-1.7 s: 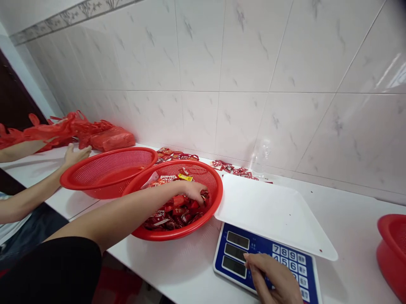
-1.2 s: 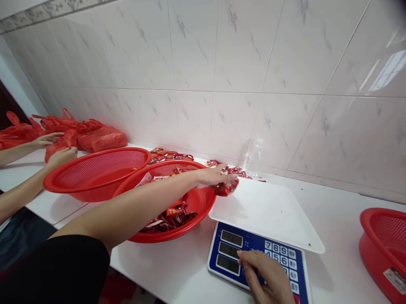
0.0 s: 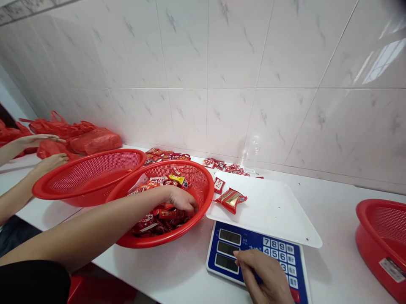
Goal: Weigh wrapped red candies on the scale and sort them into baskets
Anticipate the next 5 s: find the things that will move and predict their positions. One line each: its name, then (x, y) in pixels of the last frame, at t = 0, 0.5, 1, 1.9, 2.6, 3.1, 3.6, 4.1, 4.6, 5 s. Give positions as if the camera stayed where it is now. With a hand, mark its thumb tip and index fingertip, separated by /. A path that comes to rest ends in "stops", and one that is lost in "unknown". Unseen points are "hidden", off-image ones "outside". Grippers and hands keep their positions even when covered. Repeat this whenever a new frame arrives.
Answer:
large red and gold candy packet: (231, 199) (231, 199) (231, 199) (253, 204) (251, 204) (251, 204) (251, 204) (251, 204) (261, 200) (259, 201)
small dark red candy: hidden (190, 204) (218, 177) (241, 183) (252, 186) stops
small red and white candy: hidden hidden hidden hidden hidden (191, 191) (195, 193) (222, 179) (233, 180) (242, 181)
left hand: (191, 217)/(194, 222) (184, 210)/(195, 210) (216, 177)/(221, 169) (263, 206)/(257, 184) (185, 206)/(188, 193) (189, 195)/(191, 192) (191, 201)/(193, 196) (225, 186)/(225, 173) (271, 210)/(264, 188) (244, 197)/(244, 183)

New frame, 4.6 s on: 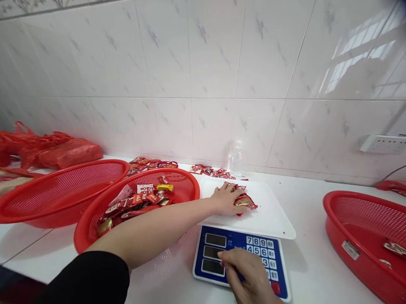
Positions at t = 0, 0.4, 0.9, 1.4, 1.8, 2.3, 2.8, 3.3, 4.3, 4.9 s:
large red and gold candy packet: (244, 203) (242, 203) (242, 203) (235, 207) (244, 212) (237, 209) (242, 207) (240, 207) (244, 193) (281, 206)
small red candy packet with white label: (221, 193) (221, 193) (221, 193) (221, 193) (221, 193) (221, 193) (221, 193) (217, 191) (233, 169) (270, 178)
left hand: (253, 211)/(247, 191) (224, 201)/(226, 188) (203, 249)/(211, 243) (201, 250)/(207, 243) (201, 252)/(208, 245) unknown
right hand: (230, 263)/(220, 261) (229, 265)/(217, 263) (238, 238)/(228, 227) (240, 215)/(230, 203) (250, 192)/(245, 187) (235, 227)/(230, 207) (246, 208)/(234, 206) (222, 192)/(223, 181) (230, 173)/(234, 170) unknown

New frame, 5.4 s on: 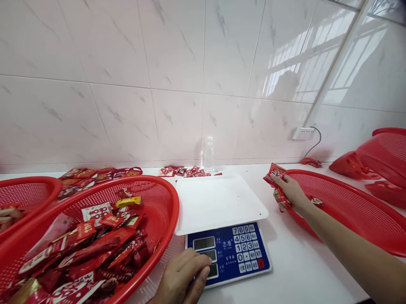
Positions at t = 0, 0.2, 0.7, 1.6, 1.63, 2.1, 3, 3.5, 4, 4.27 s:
large red and gold candy packet: (282, 198) (288, 200) (281, 195) (234, 211) (234, 211) (234, 211) (223, 200) (233, 192) (238, 195) (237, 195)
small red candy packet with white label: (275, 175) (281, 175) (274, 167) (209, 206) (209, 206) (209, 206) (202, 205) (201, 204) (219, 208) (216, 209)
small red and white candy: (197, 190) (197, 190) (197, 190) (197, 190) (197, 190) (197, 190) (197, 190) (189, 202) (205, 196) (205, 196)
left hand: (203, 270)/(212, 269) (203, 271)/(212, 269) (205, 275)/(214, 272) (206, 277)/(214, 275) (206, 277)/(214, 275) (207, 277)/(214, 277) (206, 273)/(212, 272) (208, 274)/(213, 272) stops
right hand: (271, 175)/(270, 183) (277, 176)/(278, 183) (269, 170)/(273, 176) (220, 189)/(218, 190) (220, 188)/(218, 188) (224, 194)/(220, 183) (198, 215)/(193, 195) (197, 215)/(190, 197) (212, 207)/(215, 207) (216, 209)/(213, 188)

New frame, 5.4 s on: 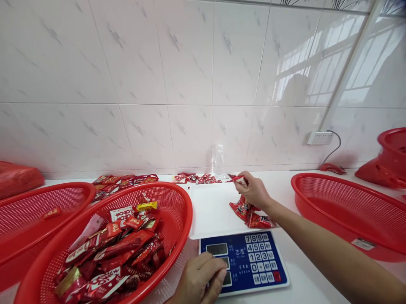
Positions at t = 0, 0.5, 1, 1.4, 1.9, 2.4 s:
large red and gold candy packet: (244, 210) (244, 210) (244, 208) (236, 205) hidden hidden
small red candy packet with white label: (261, 220) (261, 220) (260, 217) (245, 209) hidden hidden
small red and white candy: (237, 179) (313, 180) (327, 210) (327, 210) hidden hidden
left hand: (222, 272)/(229, 273) (223, 276)/(231, 277) (223, 274)/(231, 275) (223, 275)/(229, 276) (227, 285)/(232, 283) (231, 291)/(235, 289)
right hand: (234, 184)/(236, 182) (308, 179)/(313, 181) (254, 219)/(247, 197) (237, 215)/(232, 201) unknown

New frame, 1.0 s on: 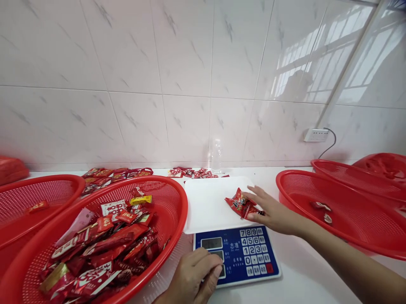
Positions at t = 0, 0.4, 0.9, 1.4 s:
large red and gold candy packet: (240, 203) (232, 201) hidden hidden
small red candy packet with white label: (256, 213) (241, 205) hidden hidden
left hand: (217, 269)/(225, 270) (216, 270)/(223, 271) (220, 280)/(226, 278) (224, 286)/(228, 284)
right hand: (249, 214)/(243, 193) (232, 210)/(228, 197) unknown

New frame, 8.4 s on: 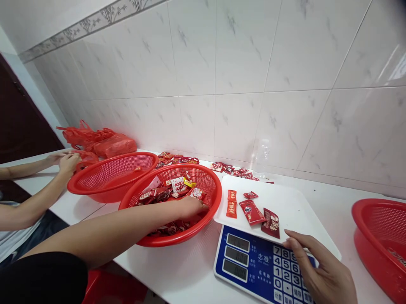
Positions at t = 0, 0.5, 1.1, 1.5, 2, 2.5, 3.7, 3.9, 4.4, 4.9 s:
bright red candy packet: (252, 212) (252, 212) (252, 212) (252, 212) (252, 212) (252, 212) (252, 212) (255, 215) (258, 215) (280, 218)
maroon candy packet: (271, 223) (271, 223) (271, 223) (271, 223) (271, 223) (271, 223) (271, 225) (270, 225) (272, 226) (280, 231)
red and white candy packet: hidden hidden hidden (197, 188) (197, 174) (243, 195) (250, 195) (254, 195) (277, 200) (277, 199)
left hand: (202, 220)/(205, 215) (198, 187)/(198, 189) (194, 216)/(200, 191) (193, 194)/(198, 191) (193, 172)/(198, 168) (248, 190)/(247, 186) (253, 188)/(247, 177) (266, 213)/(257, 194) (292, 215)/(285, 196) (267, 198)/(265, 189)
right hand: (293, 243)/(286, 236) (291, 244)/(286, 239) (287, 247)/(284, 241) (290, 245)/(284, 239) (288, 246)/(283, 238) (289, 242)/(282, 235) (281, 236)/(276, 223) (275, 239)/(271, 224) (278, 237)/(274, 222) (279, 240)/(270, 225)

